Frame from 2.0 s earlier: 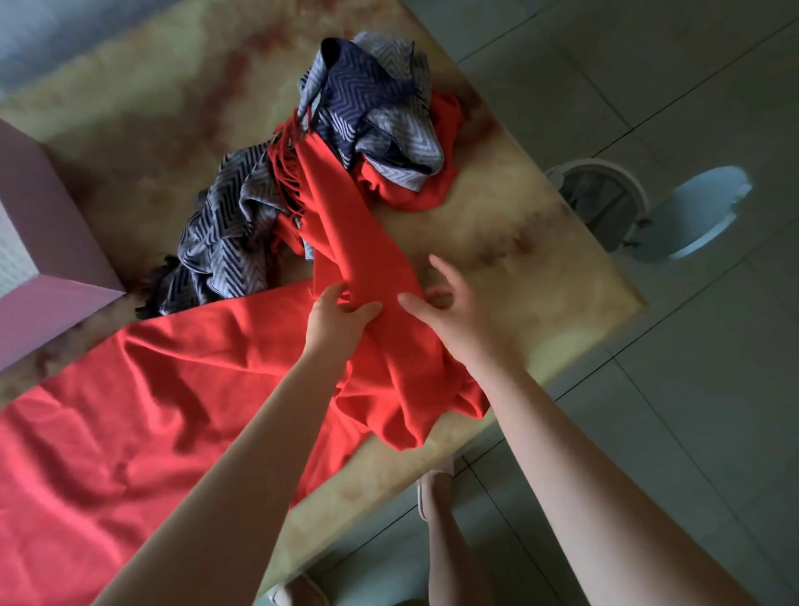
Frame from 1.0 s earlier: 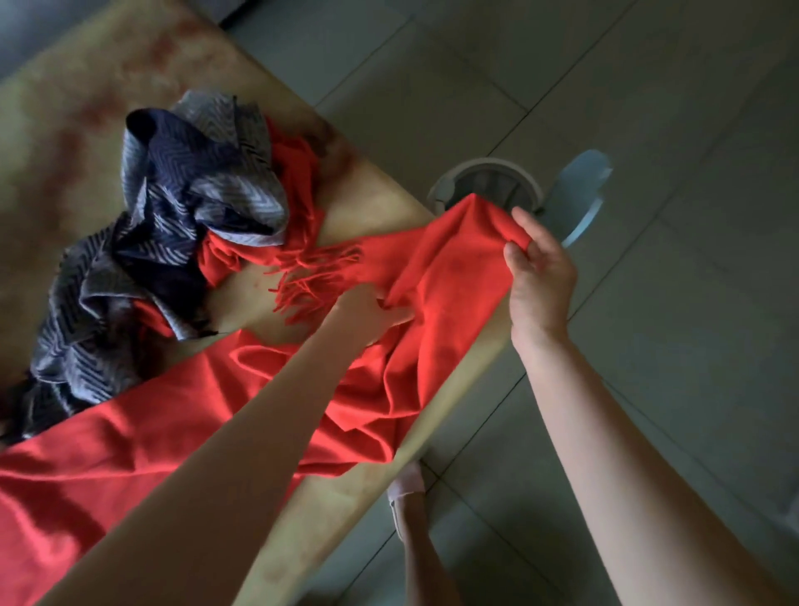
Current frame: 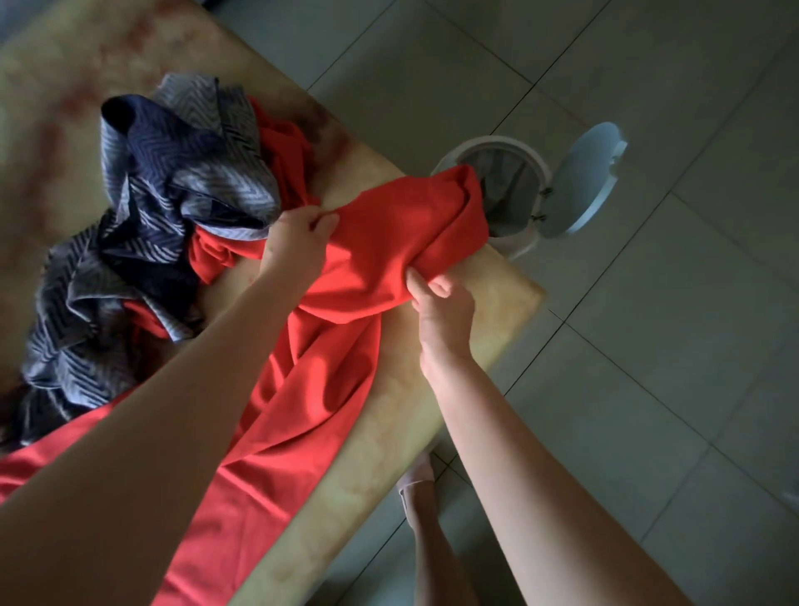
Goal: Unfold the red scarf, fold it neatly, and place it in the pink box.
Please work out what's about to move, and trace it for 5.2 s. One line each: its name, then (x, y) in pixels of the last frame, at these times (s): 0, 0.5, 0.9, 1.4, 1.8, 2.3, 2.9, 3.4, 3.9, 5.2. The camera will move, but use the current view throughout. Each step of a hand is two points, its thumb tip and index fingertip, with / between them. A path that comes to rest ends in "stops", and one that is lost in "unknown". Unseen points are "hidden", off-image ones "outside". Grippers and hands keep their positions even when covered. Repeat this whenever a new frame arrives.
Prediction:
red fringed scarf: (275, 444) (277, 431) (269, 434) (262, 442) (260, 447) (255, 453) (263, 448) (205, 417) (192, 401) (271, 440)
left hand: (331, 215)/(329, 222) (302, 170)/(302, 171) (308, 215)/(303, 198) (306, 202)/(305, 185) (299, 211)/(295, 187) (276, 186)/(287, 173) (340, 236)/(346, 219) (405, 295)/(395, 285) (367, 271)/(360, 262) (301, 238)/(306, 185)
right hand: (406, 273)/(420, 296) (385, 294)/(385, 303) (370, 314)/(400, 308) (387, 321)/(404, 339) (373, 342)/(395, 302) (449, 260)/(455, 274) (436, 329)/(429, 275) (416, 330)/(413, 293) (390, 282)/(395, 294) (442, 354)/(463, 349)

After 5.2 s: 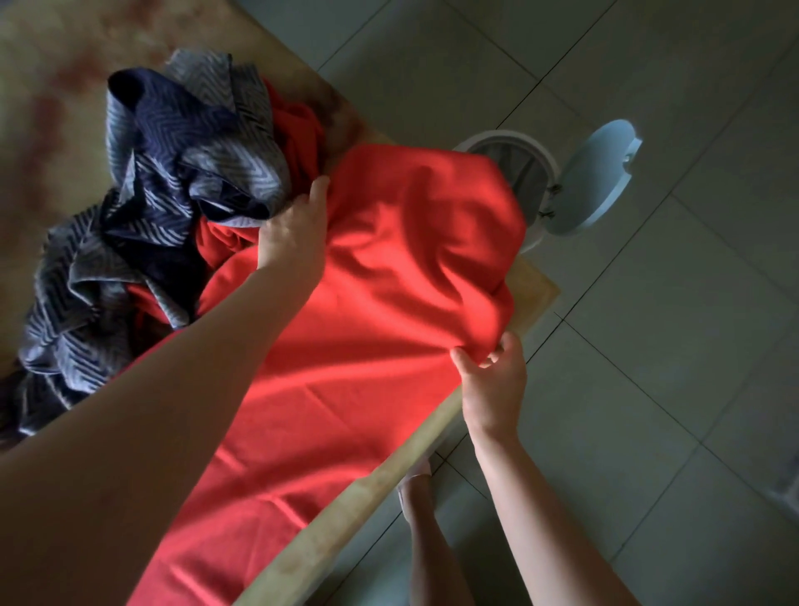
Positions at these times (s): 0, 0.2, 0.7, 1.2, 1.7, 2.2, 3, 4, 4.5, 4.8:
red fringed scarf: (281, 431) (282, 438) (100, 470) (133, 525) (120, 511) (70, 557) (70, 557) (153, 517) (195, 479) (203, 469)
left hand: (314, 225)/(321, 171) (310, 186)/(330, 150) (285, 275)/(289, 231) (147, 378)/(125, 356) (79, 350)/(75, 336) (202, 468)/(184, 424) (308, 514)/(251, 446) outside outside outside
right hand: (454, 347)/(475, 342) (455, 346)/(491, 327) (381, 356)/(416, 304) (199, 309)/(182, 282) (187, 249)/(178, 255) (261, 407)/(225, 370) (376, 432)/(373, 363) (310, 528)/(292, 517) (297, 524)/(308, 526) outside/(176, 557)

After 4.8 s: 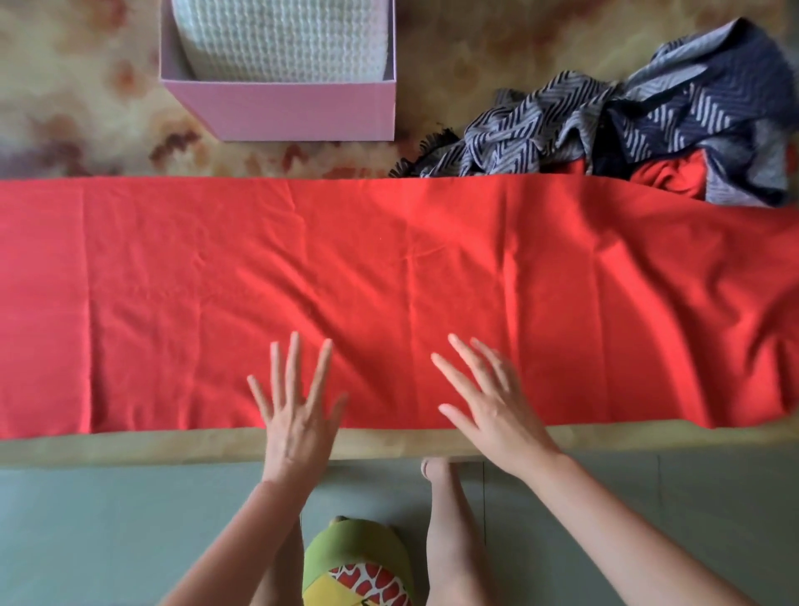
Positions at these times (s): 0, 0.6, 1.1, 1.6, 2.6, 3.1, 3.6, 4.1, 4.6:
red fringed scarf: (381, 302) (381, 302) (381, 302) (381, 302) (381, 302) (278, 266) (186, 338) (88, 331) (10, 339)
left hand: (343, 391)/(322, 343) (315, 376)/(279, 333) (237, 385)/(192, 355) (159, 386)/(103, 374) (40, 396)/outside outside outside outside outside
right hand: (442, 402)/(439, 354) (402, 395)/(416, 325) (353, 393)/(360, 324) (325, 410)/(323, 344) (122, 396)/(85, 357) outside outside outside outside

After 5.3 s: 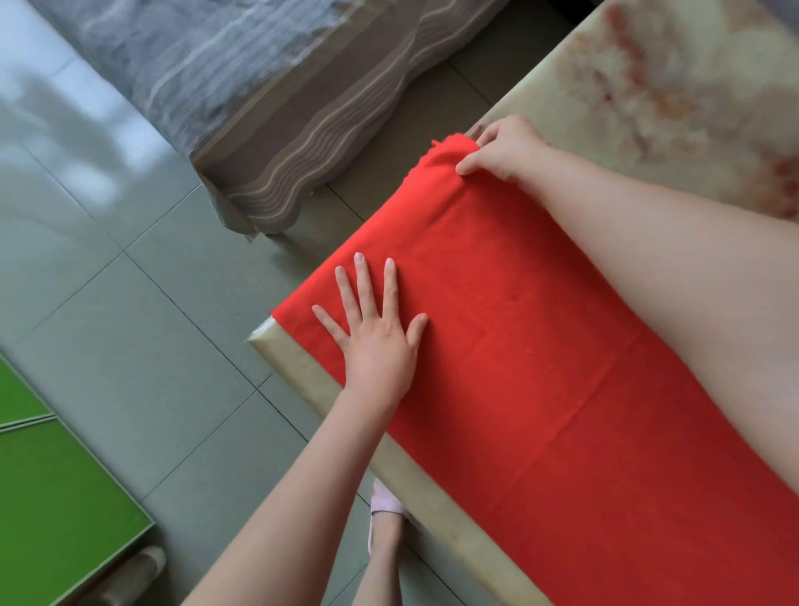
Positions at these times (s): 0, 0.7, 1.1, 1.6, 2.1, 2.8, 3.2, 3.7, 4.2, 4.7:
red fringed scarf: (599, 437) (590, 466) (590, 466) (590, 466) (590, 466) (590, 466) (618, 483) (623, 480) (584, 454) (558, 438)
left hand: (422, 309)/(384, 256) (422, 306)/(385, 254) (466, 332)/(447, 274) (543, 427)/(543, 367) (692, 567)/(712, 510) outside outside outside outside outside
right hand: (453, 168)/(467, 157) (478, 122)/(492, 66) (479, 263)/(476, 226) (670, 443)/(698, 396) outside outside outside outside outside outside

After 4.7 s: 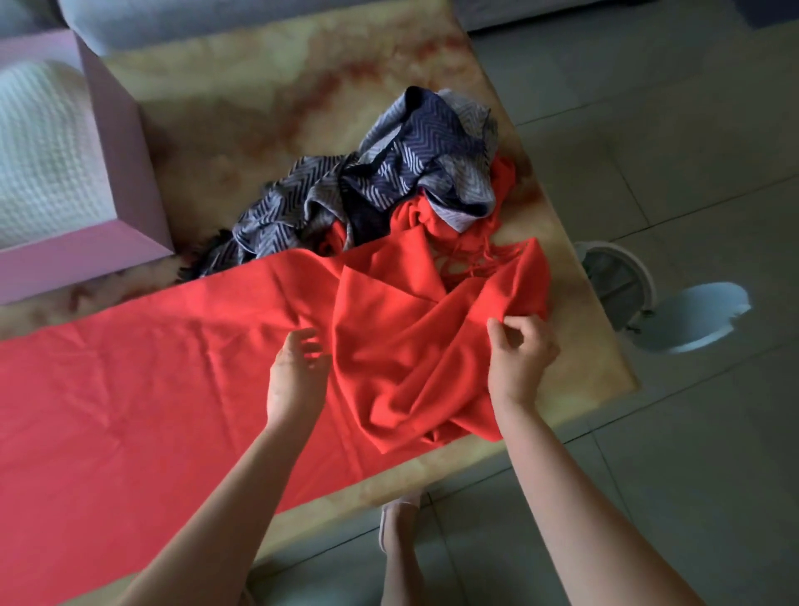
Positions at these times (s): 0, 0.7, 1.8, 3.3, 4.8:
red fringed scarf: (231, 394) (255, 397) (215, 415) (85, 448) outside
left hand: (327, 354)/(319, 334) (205, 396)/(204, 397) (109, 475)/(95, 452) (28, 574)/(3, 580) outside
right hand: (492, 320)/(495, 324) (344, 403)/(337, 379) (198, 322)/(198, 311) outside outside

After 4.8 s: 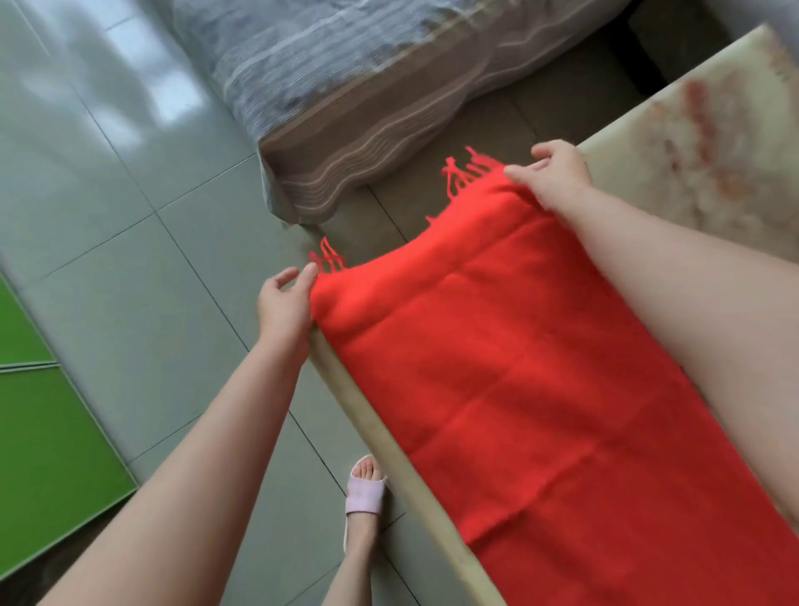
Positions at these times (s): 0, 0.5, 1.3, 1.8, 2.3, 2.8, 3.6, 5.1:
red fringed scarf: (562, 419) (591, 434) (593, 445) (604, 470) (626, 518) (622, 509) (628, 513) (661, 567)
left hand: (313, 264)/(300, 265) (336, 297)/(291, 276) (322, 307)/(305, 275) (399, 368)/(373, 326) (520, 512)/(520, 447) (512, 538)/(522, 458) outside/(570, 543) outside
right hand: (504, 165)/(529, 146) (533, 206)/(555, 178) (551, 184)/(562, 154) (620, 264)/(632, 244) (657, 369)/(669, 366) (694, 368)/(684, 379) (726, 424)/(724, 435) outside

